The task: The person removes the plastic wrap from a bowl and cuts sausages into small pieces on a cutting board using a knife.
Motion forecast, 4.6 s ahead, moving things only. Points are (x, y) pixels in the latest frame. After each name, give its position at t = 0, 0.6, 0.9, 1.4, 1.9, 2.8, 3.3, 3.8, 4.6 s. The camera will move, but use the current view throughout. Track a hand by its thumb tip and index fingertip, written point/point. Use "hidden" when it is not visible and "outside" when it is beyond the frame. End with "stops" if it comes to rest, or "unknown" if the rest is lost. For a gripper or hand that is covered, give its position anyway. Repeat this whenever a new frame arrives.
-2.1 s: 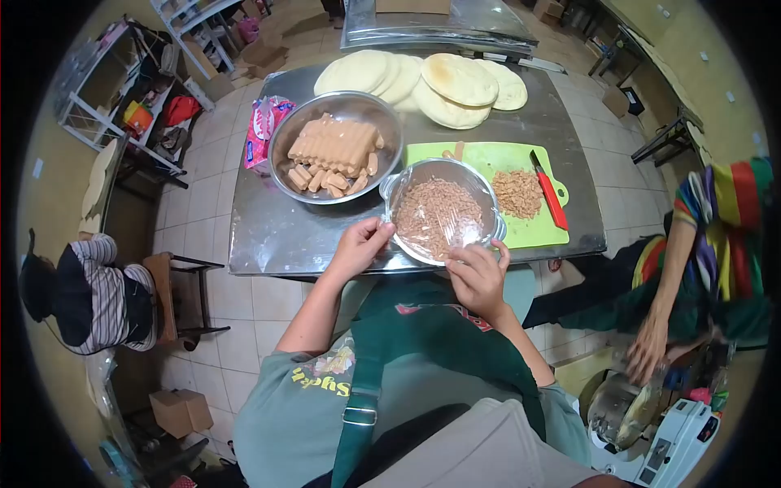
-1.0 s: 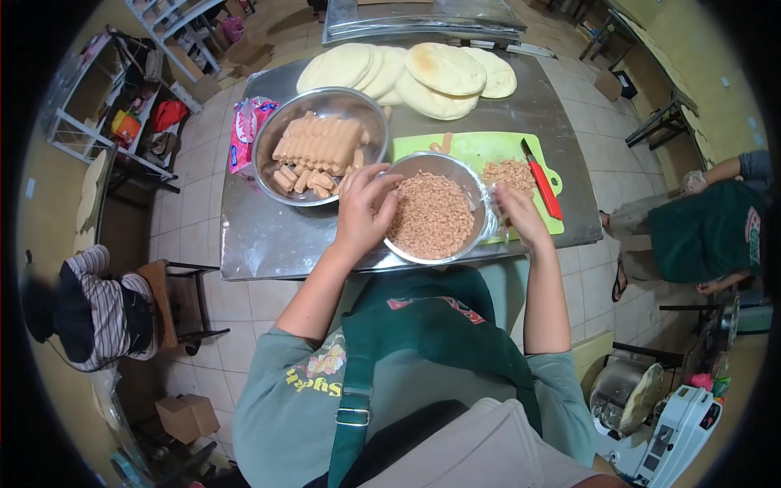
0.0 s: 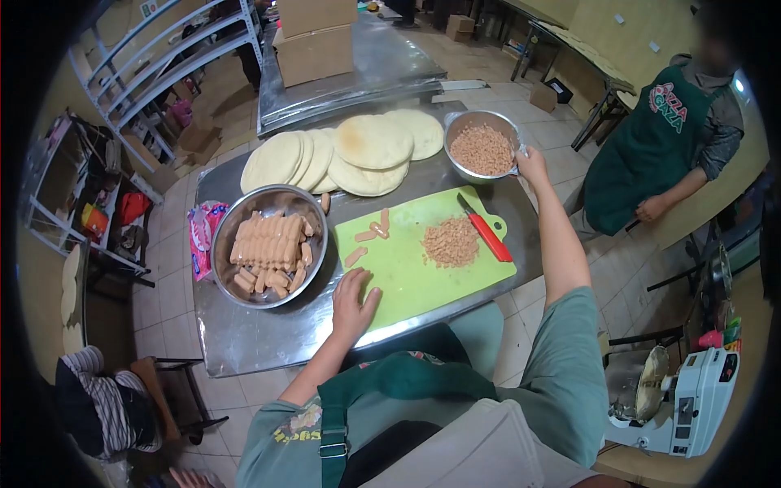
red-handled knife: (484, 229) (484, 229) (480, 223) (485, 208) (491, 215) stops
heap of diced sausage: (450, 242) (450, 242) (450, 242) (450, 242) (447, 237) (452, 216) (483, 134) hidden hidden
left hand: (377, 293)/(367, 275) (366, 290)/(362, 268) (373, 294)/(370, 270) (433, 288)/(420, 250) (453, 231)/(445, 216) (441, 194)/(451, 190) (461, 101)/(481, 113) (458, 100)/(472, 112) (456, 97)/(461, 101)
right hand: (514, 152)/(513, 154) (521, 167)/(520, 173) (495, 219)/(497, 207) (494, 228)/(489, 218) (454, 221)/(451, 218) (466, 198)/(456, 190) (504, 106)/(492, 105) (472, 107)/(467, 98) (472, 133)/(473, 116)

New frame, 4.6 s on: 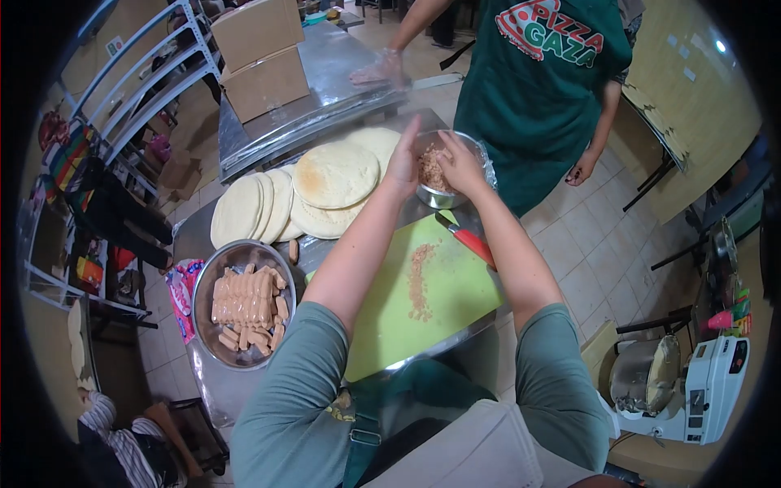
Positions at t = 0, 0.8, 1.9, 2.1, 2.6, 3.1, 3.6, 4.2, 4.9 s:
left hand: (411, 120)/(421, 118) (387, 312)/(383, 294) (378, 307)/(375, 289) (376, 304)/(373, 289) (380, 307)/(377, 296) stops
right hand: (439, 153)/(439, 132) (405, 262)/(410, 238) (385, 277)/(388, 256) (393, 294)/(392, 283) (408, 280)/(417, 280) (427, 254)/(432, 265) (430, 244)/(432, 250) (465, 125)/(457, 136) (428, 136)/(432, 141)

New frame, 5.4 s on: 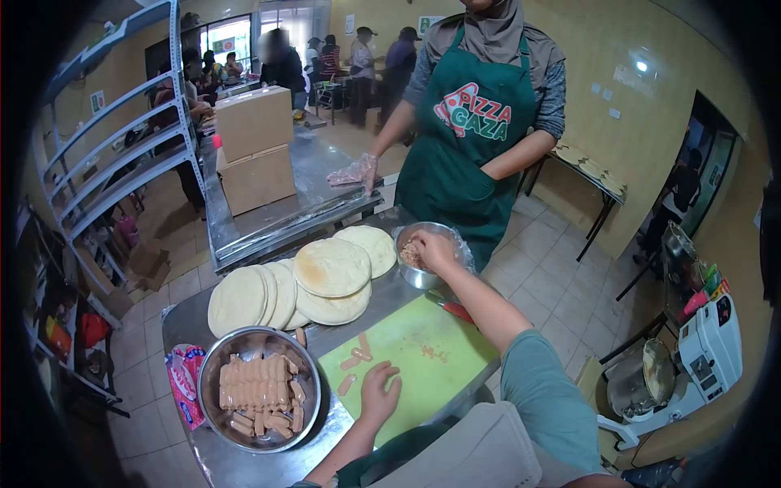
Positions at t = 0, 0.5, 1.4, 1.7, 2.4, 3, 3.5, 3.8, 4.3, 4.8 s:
red-handled knife: (454, 309) (454, 309) (451, 318) (454, 315) (469, 323) (428, 359) (415, 364) (417, 362) (429, 378) (425, 367)
short sausage piece: (345, 384) (345, 384) (347, 386) (348, 386) (390, 357) (401, 361) stops
left hand: (399, 381)/(395, 372) (397, 380)/(397, 372) (355, 386)/(345, 363) (349, 392)/(344, 380) (399, 359)/(391, 353) (404, 373)/(402, 366) stops
right hand: (413, 245)/(412, 237) (466, 330)/(468, 313) (467, 337)/(468, 318) (468, 336)/(468, 317) (475, 341)/(476, 320) (449, 383)/(440, 360) (437, 387)/(427, 366) (438, 386)/(427, 365) (453, 400)/(440, 381) (448, 390)/(435, 369)

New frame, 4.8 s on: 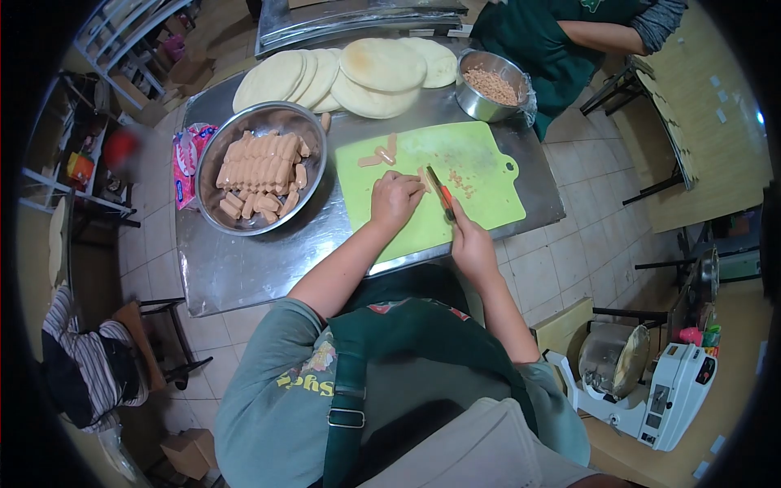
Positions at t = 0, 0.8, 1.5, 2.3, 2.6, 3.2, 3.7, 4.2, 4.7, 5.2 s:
red-handled knife: (444, 194) (450, 212) (434, 192) (447, 219) (449, 224) (450, 221) (451, 223) (436, 206) (422, 202) (438, 228)
short sausage piece: (384, 155) (384, 155) (384, 155) (384, 155) (384, 155) (382, 159) (413, 163) (412, 196) stops
left hand: (421, 193)/(421, 188) (422, 192)/(420, 188) (421, 192)/(419, 189) (420, 192)/(419, 189) (409, 176)/(412, 169) (388, 165)/(381, 153) (413, 165)/(409, 160) (405, 206)/(410, 199) stops
right hand: (458, 228)/(454, 199) (468, 253)/(462, 221) (449, 225)/(443, 197) (465, 255)/(457, 227) (467, 258)/(461, 231) (467, 259)/(462, 230) (467, 259)/(463, 233) (453, 236)/(451, 212) (440, 231)/(434, 208) (456, 260)/(449, 236)

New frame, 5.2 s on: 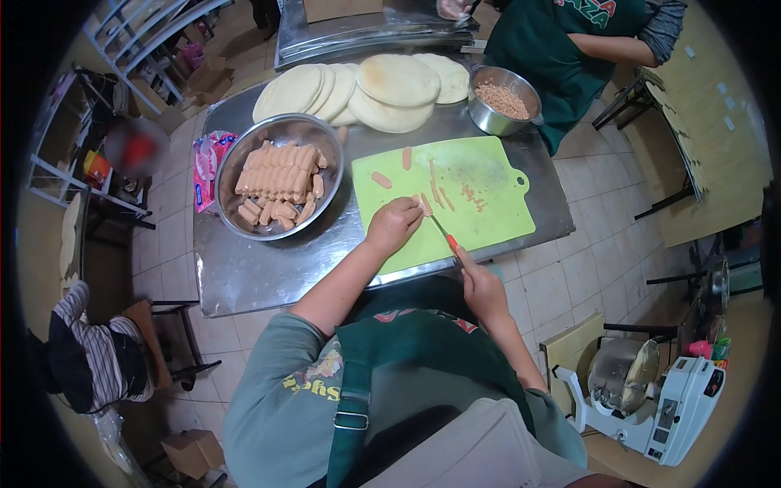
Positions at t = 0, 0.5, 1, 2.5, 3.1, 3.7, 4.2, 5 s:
red-handled knife: (449, 239) (432, 215) (443, 236) (431, 217) (441, 235) (443, 233) (453, 221) (451, 229)
short sausage piece: (423, 205) (420, 202) (422, 203) (421, 202) (421, 202) (421, 202) (441, 193) (439, 194)
short sausage piece: (381, 179) (381, 179) (381, 179) (381, 179) (381, 179) (384, 182) (396, 186) (409, 186)
left hand: (420, 217)/(420, 212) (419, 218)/(419, 214) (419, 219)/(419, 215) (420, 219)/(417, 214) (419, 217)/(418, 215) (377, 190)/(383, 182) (395, 195)/(391, 188) (415, 155)/(407, 150)
right hand: (466, 271)/(460, 247) (449, 247)/(443, 223) (459, 271)/(452, 244) (447, 251)/(439, 226) (458, 267)/(452, 242) (461, 265)/(459, 242) (466, 250)/(464, 226) (463, 260)/(463, 237)

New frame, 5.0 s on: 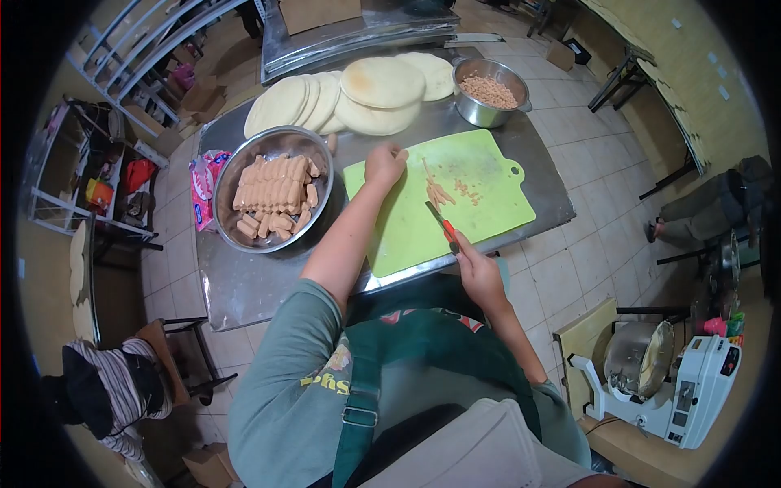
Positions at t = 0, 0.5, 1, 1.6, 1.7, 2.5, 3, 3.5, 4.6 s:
red-handled knife: (445, 226) (438, 212) (432, 209) (422, 197) (421, 195) (428, 205) (418, 202) (448, 233) (436, 230)
short sausage piece: (403, 155) (410, 185) (411, 190) (412, 191) (412, 191) (411, 184) (411, 185) hidden (412, 187)
left hand: (405, 155)/(397, 151) (408, 191)/(403, 184) (409, 198)/(409, 189) (406, 201)/(409, 196) (406, 201)/(409, 196) (406, 201)/(407, 198) (406, 201)/(406, 197) (419, 200)/(420, 190) (389, 215)/(391, 209)
right hand: (460, 256)/(458, 233) (451, 241)/(449, 216) (444, 241)/(441, 216) (440, 227)/(431, 202) (439, 224)/(430, 200) (448, 238)/(439, 210) (438, 231)/(427, 208) (470, 263)/(461, 239) (458, 258)/(452, 234)

